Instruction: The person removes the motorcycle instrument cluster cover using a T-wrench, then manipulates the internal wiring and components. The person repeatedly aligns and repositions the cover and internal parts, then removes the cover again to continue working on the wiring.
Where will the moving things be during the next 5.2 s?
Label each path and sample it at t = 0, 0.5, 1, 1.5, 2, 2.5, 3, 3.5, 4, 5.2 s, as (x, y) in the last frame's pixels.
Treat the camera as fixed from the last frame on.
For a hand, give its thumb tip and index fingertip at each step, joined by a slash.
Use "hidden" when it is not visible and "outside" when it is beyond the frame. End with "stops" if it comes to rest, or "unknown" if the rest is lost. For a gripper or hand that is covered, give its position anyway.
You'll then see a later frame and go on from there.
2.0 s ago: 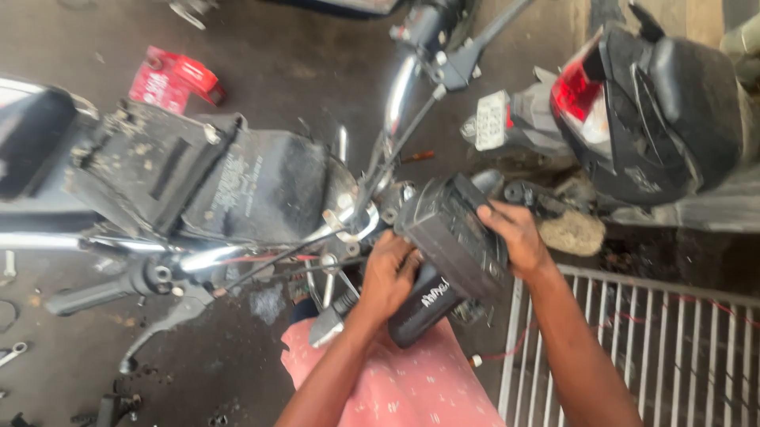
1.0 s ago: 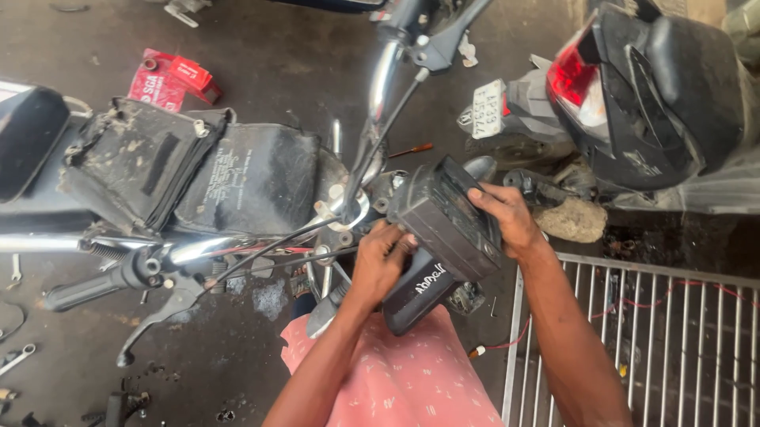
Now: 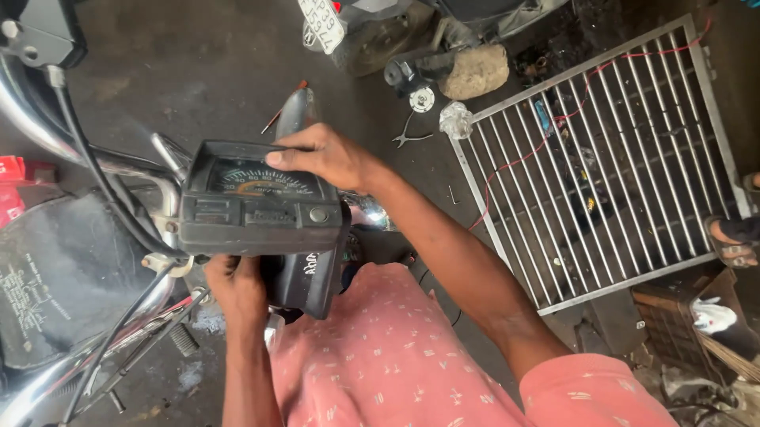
black speedometer instrument cluster: (261, 199) (271, 196) (273, 211) (234, 243) (232, 228) stops
left hand: (256, 231)/(263, 235) (263, 234)/(257, 224) (189, 318)/(216, 304) (175, 369)/(190, 346) (297, 317)/(310, 307) (427, 143)/(427, 154) (404, 101)/(412, 114) outside outside outside
right hand: (269, 159)/(263, 161) (267, 157)/(261, 165) (270, 176)/(266, 161) (238, 207)/(239, 174) (356, 156)/(342, 114) (559, 91)/(543, 96) (503, 30)/(488, 37) outside outside outside

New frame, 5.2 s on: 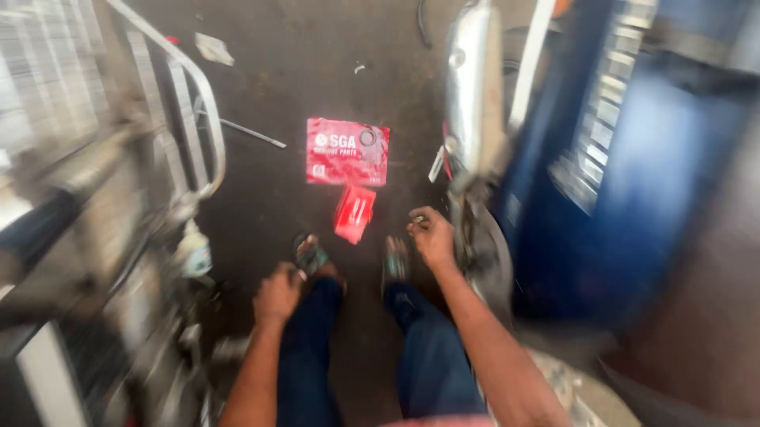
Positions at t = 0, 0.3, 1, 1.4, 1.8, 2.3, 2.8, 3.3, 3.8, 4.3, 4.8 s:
metal T-handle socket wrench: (237, 127) (237, 127) (280, 168) (328, 354) outside outside outside outside outside outside outside
left hand: (308, 265)/(294, 259) (266, 129)/(254, 136) (291, 196)/(270, 192) outside unknown
right hand: (406, 213)/(404, 200) (333, 163)/(324, 157) (323, 191)/(331, 144) outside outside outside outside outside unknown

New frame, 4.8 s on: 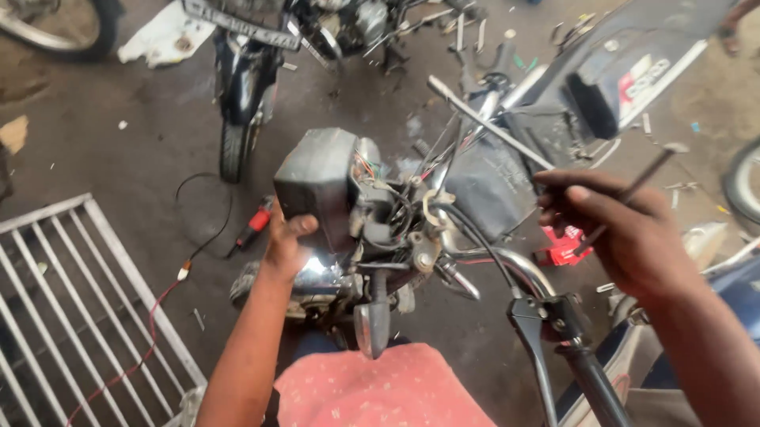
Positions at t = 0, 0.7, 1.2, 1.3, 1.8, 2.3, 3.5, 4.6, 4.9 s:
black speedometer instrument cluster: (318, 187) (317, 223) (317, 213) (322, 209) (328, 201) (324, 204) (327, 199) stops
metal T-handle socket wrench: (517, 145) (400, 234) (397, 237) (409, 239) (396, 253) (444, 270) (468, 281) (406, 202) (378, 163)
left hand: (308, 221)/(307, 167) (284, 188)/(316, 207) (294, 195)/(310, 155) (299, 203)/(313, 156) (364, 247)/(310, 174) (297, 238)/(314, 164) (309, 233)/(318, 166) (291, 212)/(310, 158) (293, 212)/(310, 157)
right hand: (580, 198)/(553, 184) (441, 280)/(434, 241) (428, 283)/(423, 247) (437, 283)/(432, 250) (432, 321)/(411, 260) (485, 304)/(487, 282) (527, 300)/(529, 306) (472, 156)/(485, 138) (395, 133)/(382, 131)

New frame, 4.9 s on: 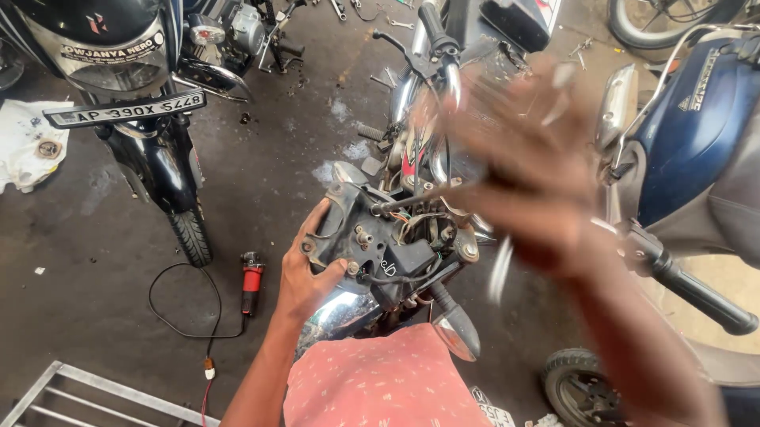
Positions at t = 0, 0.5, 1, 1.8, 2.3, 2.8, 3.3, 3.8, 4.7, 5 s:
black speedometer instrument cluster: (353, 234) (349, 230) (382, 230) (361, 229) (360, 232) (347, 236) stops
metal T-handle socket wrench: (449, 192) (444, 195) (452, 155) (518, 99) (530, 141) (511, 130) stops
left hand: (339, 264)/(322, 204) (336, 260)/(321, 204) (368, 256)/(351, 209) (347, 256)/(330, 217) (349, 257)/(335, 217) (356, 260)/(308, 220) (359, 260)/(351, 246) (357, 180)/(352, 172) stops
right hand: (471, 163)/(459, 168) (424, 192)/(435, 180) (529, 85)/(492, 104) (464, 58)/(457, 35) (468, 62)/(460, 45) (375, 206)/(381, 198) (374, 203)/(368, 193) (371, 195)/(369, 181) (378, 203)/(369, 182) (378, 204)/(366, 191)

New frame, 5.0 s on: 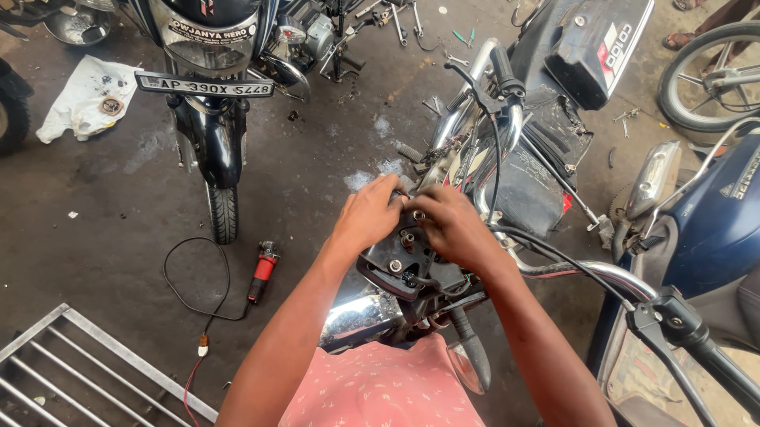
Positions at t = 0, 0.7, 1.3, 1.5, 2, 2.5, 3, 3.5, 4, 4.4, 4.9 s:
black speedometer instrument cluster: (398, 247) (400, 250) (404, 250) (410, 249) (410, 251) (410, 249) (410, 248) (408, 248) (408, 248) (419, 242) (415, 239)
left hand: (404, 197)/(400, 192) (410, 212)/(415, 194) (414, 208)/(420, 200) (420, 190)/(417, 189) (416, 182)/(413, 180) (416, 178)/(415, 177) (417, 176)/(416, 173) (410, 166)/(417, 171) (388, 136)/(406, 151) (423, 153)/(415, 170) (442, 192)/(414, 191)
right hand: (422, 223)/(414, 208) (423, 224)/(427, 206) (431, 221)/(431, 206) (438, 225)/(428, 203) (438, 223)/(431, 207) (443, 226)/(424, 212) (443, 226)/(430, 210) (435, 193)/(430, 183) (380, 172)/(379, 148) (566, 96)/(572, 90) (502, 128)/(524, 113)

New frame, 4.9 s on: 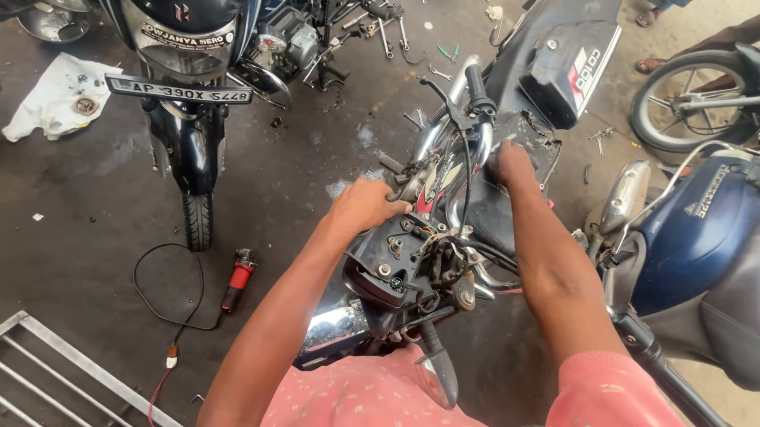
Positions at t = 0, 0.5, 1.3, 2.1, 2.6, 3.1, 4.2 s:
metal T-handle socket wrench: (540, 199) (522, 209) (463, 239) (468, 263) (439, 259) (446, 257) (389, 296)
left hand: (417, 207)/(390, 204) (412, 211)/(395, 204) (414, 211)/(399, 202) (415, 222)/(398, 216) (416, 211)/(405, 214) (422, 225)/(410, 222) (395, 215)/(425, 222)
right hand: (477, 145)/(498, 131) outside (550, 162)/(515, 123) (600, 201)/(546, 231) (531, 175)/(479, 227) (453, 201)/(454, 214) (393, 232)/(417, 234)

